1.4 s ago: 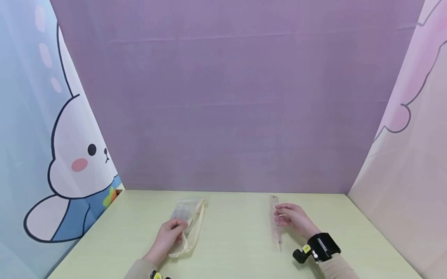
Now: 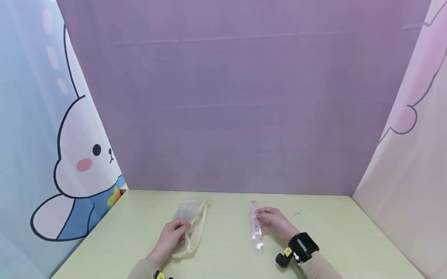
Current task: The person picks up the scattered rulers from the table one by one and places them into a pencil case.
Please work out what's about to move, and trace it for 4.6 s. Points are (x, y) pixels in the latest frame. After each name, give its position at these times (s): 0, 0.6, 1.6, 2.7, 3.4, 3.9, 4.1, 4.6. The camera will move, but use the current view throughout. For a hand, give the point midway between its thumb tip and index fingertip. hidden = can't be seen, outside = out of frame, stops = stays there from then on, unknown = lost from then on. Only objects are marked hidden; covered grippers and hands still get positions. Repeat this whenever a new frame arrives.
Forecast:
transparent pink ruler: (256, 226) (248, 226) (230, 228) (212, 227) (204, 225) (200, 225) (197, 225) (193, 226)
right hand: (255, 216) (247, 216) (230, 216) (212, 213) (205, 211) (202, 213) (199, 213) (195, 217)

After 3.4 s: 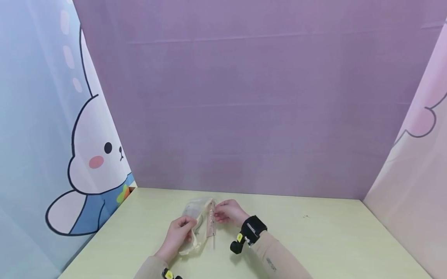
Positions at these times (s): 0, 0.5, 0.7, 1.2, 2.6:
transparent pink ruler: (211, 225) (208, 225) (204, 225) (200, 226) hidden
right hand: (213, 211) (210, 213) (207, 213) (203, 216) (230, 217)

